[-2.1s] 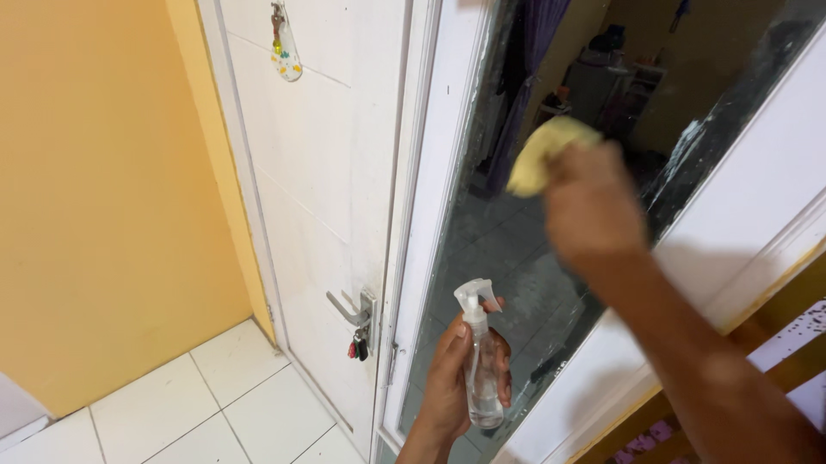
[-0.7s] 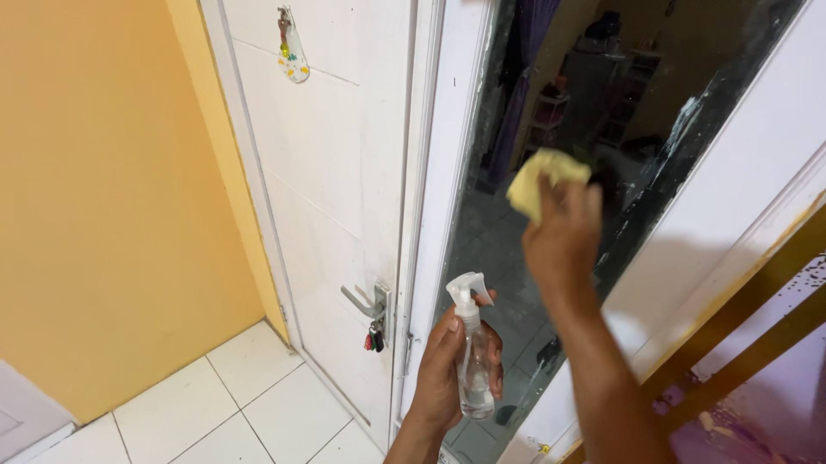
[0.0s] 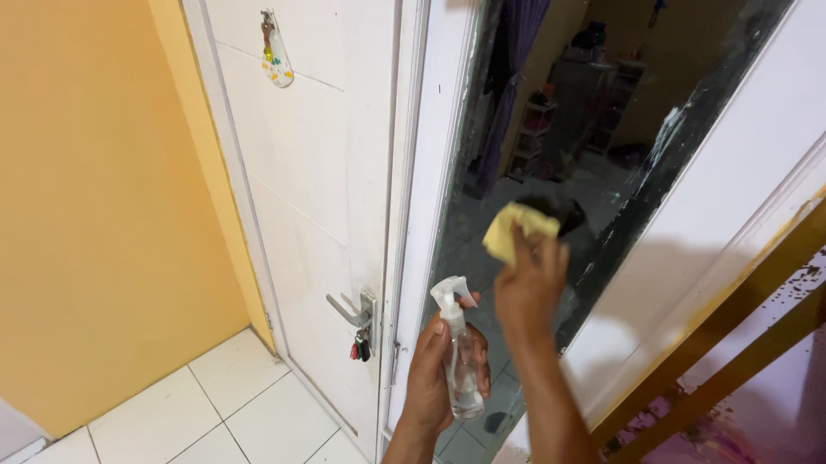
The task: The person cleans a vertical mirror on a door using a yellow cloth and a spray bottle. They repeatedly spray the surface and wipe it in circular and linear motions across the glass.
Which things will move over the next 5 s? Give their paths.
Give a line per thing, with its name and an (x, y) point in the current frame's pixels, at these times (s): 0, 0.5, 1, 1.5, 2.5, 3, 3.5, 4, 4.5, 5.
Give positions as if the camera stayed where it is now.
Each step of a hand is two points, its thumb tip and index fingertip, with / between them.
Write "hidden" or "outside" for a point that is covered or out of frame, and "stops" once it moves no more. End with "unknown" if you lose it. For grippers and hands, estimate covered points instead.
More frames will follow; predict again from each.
yellow cloth: (516, 229) (558, 147) (552, 123) (516, 151) (498, 183) (507, 147) (514, 109) (535, 74) (532, 62) (531, 57)
clear spray bottle: (461, 353) (467, 360) (464, 361) (450, 343) (447, 334) (447, 341) (439, 336) (427, 301) (441, 288) (446, 299)
left hand: (439, 317)/(478, 298) (444, 322)/(483, 301) (442, 323)/(480, 305) (426, 311)/(464, 289) (427, 302)/(463, 281) (429, 309)/(467, 287) (418, 305)/(459, 281) (405, 269)/(446, 241) (419, 255)/(462, 228) (427, 264)/(470, 241)
right hand: (514, 262)/(514, 221) (555, 188)/(551, 141) (547, 168)/(548, 127) (517, 181)/(513, 153) (517, 215)/(509, 193) (517, 171)/(505, 153) (533, 146)/(516, 115) (552, 114)/(536, 81) (548, 95)/(535, 69) (545, 98)/(530, 70)

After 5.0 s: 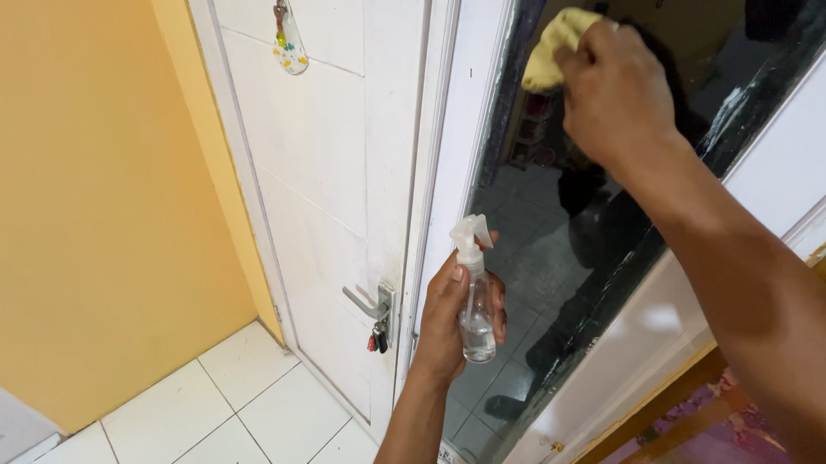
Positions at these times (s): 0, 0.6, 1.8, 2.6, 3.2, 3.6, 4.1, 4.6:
yellow cloth: (556, 45) (553, 29) (512, 180) (531, 99) (515, 74) outside outside outside
clear spray bottle: (475, 296) (470, 290) (570, 70) (494, 155) (497, 180) (497, 193) (500, 201) (501, 204)
left hand: (457, 262)/(496, 236) (455, 253)/(493, 233) (585, 29)/(600, 18) (488, 124)/(511, 104) (492, 150)/(515, 129) (491, 158)/(518, 131) (491, 168)/(519, 141) (492, 178)/(518, 144)
right hand: (570, 88)/(555, 59) (572, 72)/(566, 45) (543, 184)/(535, 165) (548, 130)/(535, 106) (533, 114)/(531, 101) (547, 28)/(537, 2) outside outside

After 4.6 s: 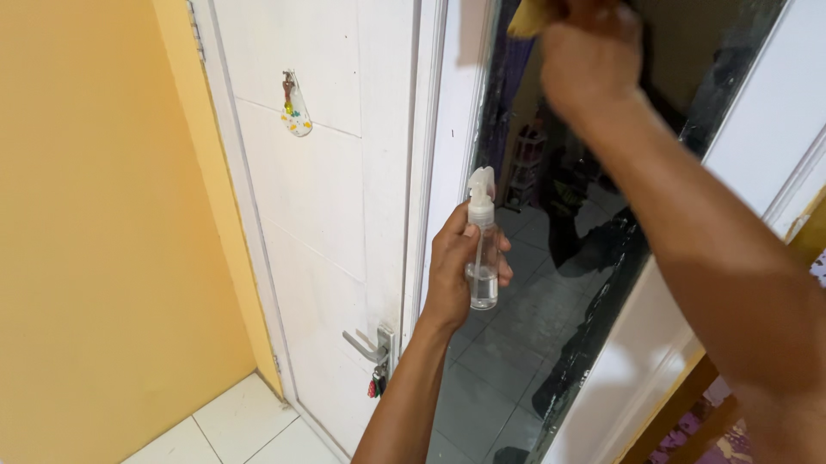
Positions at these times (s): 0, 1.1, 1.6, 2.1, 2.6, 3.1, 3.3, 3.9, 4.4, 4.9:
yellow cloth: (532, 17) (591, 35) (598, 28) (622, 25) (641, 21) (630, 40) (626, 48) (610, 74) (628, 87) (634, 98)
clear spray bottle: (483, 245) (489, 241) (499, 240) (506, 244) (512, 249) (516, 252) (518, 252) (524, 255) (523, 268) (537, 266)
left hand: (473, 223)/(495, 193) (473, 215)/(499, 193) (483, 215)/(511, 193) (490, 219)/(517, 199) (498, 224)/(528, 202) (504, 228)/(530, 202) (506, 226)/(532, 205) (512, 229)/(538, 208) (508, 239)/(537, 223) (523, 239)/(550, 222)
right hand: (562, 44)/(558, 40) (599, 89)/(598, 75) (616, 73)/(608, 51) (640, 76)/(649, 53) (661, 60)/(658, 37) (684, 53)/(690, 33) (633, 102)/(638, 68) (632, 119)/(618, 79) (649, 130)/(630, 91) (653, 142)/(631, 108)

